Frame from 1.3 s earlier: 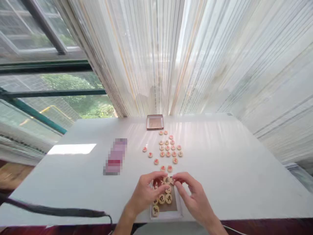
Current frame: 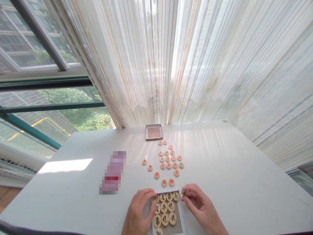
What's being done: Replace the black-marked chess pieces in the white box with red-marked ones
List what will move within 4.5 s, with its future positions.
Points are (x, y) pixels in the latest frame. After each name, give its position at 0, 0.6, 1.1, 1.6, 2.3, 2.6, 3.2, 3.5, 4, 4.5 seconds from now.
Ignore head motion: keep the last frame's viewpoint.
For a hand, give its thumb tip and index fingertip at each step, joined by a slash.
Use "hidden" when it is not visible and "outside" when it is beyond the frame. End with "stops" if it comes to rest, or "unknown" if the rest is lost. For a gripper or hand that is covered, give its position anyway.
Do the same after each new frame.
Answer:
round wooden chess piece with black character: (185, 192) (187, 190) (186, 197) (187, 195) (186, 194) (182, 206) (177, 205) stops
left hand: (153, 201)/(156, 195) (154, 200)/(157, 196) (155, 200)/(156, 193) (155, 201)/(156, 193) (158, 204)/(159, 195) (181, 212)/(185, 204) (176, 210)/(180, 202) (178, 210)/(181, 207) (179, 209)/(180, 208) (172, 221)/(177, 213)
right hand: (186, 196)/(183, 190) (186, 195)/(184, 188) (188, 196)/(183, 191) (187, 196)/(184, 193) (190, 194)/(183, 188) (186, 204)/(180, 199) (188, 200)/(185, 199) (189, 204)/(185, 201) (188, 206)/(185, 205) (185, 214)/(178, 212)

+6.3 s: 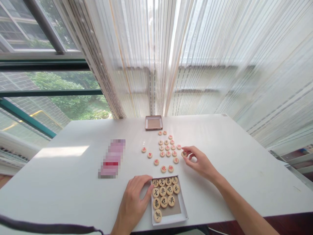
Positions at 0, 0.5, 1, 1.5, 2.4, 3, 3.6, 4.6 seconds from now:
round wooden chess piece with black character: (184, 154) (183, 179) (183, 184) (184, 183) (187, 183) (188, 183) (183, 187) (177, 199)
right hand: (185, 157)/(181, 150) (184, 182)/(180, 175) (184, 189)/(180, 180) (187, 187)/(184, 185) (191, 186)/(190, 187) (187, 187)/(186, 182) (185, 190)/(181, 188) (179, 197)/(176, 199)

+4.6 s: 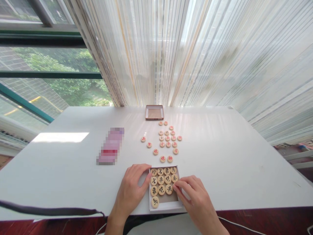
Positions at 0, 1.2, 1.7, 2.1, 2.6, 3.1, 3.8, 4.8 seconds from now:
round wooden chess piece with black character: (161, 133) (161, 133) (161, 133) (161, 133) (161, 133) (159, 132) (156, 131) (149, 145)
left hand: (149, 175)/(151, 168) (149, 174)/(151, 168) (149, 174)/(151, 168) (149, 174)/(151, 168) (149, 168)/(151, 162) (165, 127)/(167, 126) (157, 129)/(156, 130) (150, 149)/(149, 140)
right hand: (178, 186)/(175, 188) (176, 193)/(179, 190) (180, 192)/(180, 191) (181, 192)/(180, 192) (185, 180)/(183, 181) (189, 175)/(188, 178) (188, 175)/(187, 179) (186, 175)/(185, 178)

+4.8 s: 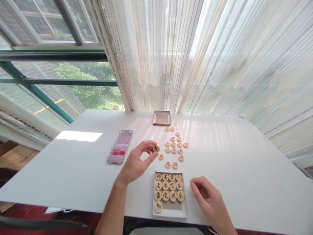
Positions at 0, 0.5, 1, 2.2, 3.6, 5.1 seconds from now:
round wooden chess piece with black character: (156, 149) (150, 171) (154, 175) (156, 178) (175, 195) (166, 207)
left hand: (157, 153)/(156, 144) (148, 175)/(149, 165) (152, 180)/(154, 172) (156, 181)/(155, 178) (158, 197)/(157, 180) (156, 199)/(161, 179)
right hand: (192, 183)/(191, 186) (192, 183)/(191, 185) (191, 182)/(190, 185) (191, 182)/(190, 186) (178, 195)/(171, 193) (171, 204)/(171, 212)

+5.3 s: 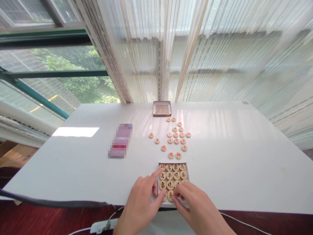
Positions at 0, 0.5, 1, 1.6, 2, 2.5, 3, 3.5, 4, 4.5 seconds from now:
round wooden chess piece with black character: (170, 134) (170, 134) (170, 134) (170, 134) (170, 134) (170, 134) (169, 134) (168, 133) (171, 128) (175, 161)
left hand: (161, 189)/(164, 170) (161, 185)/(162, 169) (160, 181)/(161, 166) (172, 124)/(174, 122) (176, 129)/(176, 127) (171, 130)/(170, 128) (170, 133)/(168, 131) (169, 134)/(168, 131) (171, 133)/(172, 129) (175, 166)/(178, 158)
right hand: (177, 194)/(177, 200) (178, 197)/(177, 201) (181, 185)/(178, 188) (203, 162)/(201, 163) stops

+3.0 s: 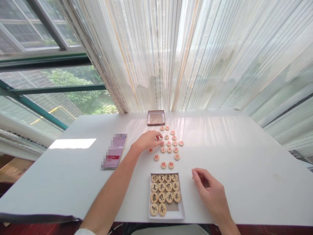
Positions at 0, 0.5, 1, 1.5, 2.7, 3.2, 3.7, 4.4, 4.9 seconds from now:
round wooden chess piece with black character: (162, 143) (161, 142) (162, 138) (164, 171) (180, 181) (183, 178) (183, 179) (168, 188) (166, 189)
left hand: (163, 142)/(162, 140) (162, 143)/(162, 140) (162, 142)/(164, 139) (164, 176)/(168, 167) (159, 185)/(163, 177) (157, 200)/(161, 181) (156, 197)/(160, 180) (166, 194)/(169, 185) (165, 194)/(166, 185)
right hand: (195, 172)/(192, 174) (194, 172)/(192, 174) (194, 172)/(192, 174) (193, 172)/(191, 174) (182, 181)/(178, 178) (183, 182)/(182, 174) (183, 182)/(182, 174) (170, 188)/(167, 183) (178, 184)/(175, 182)

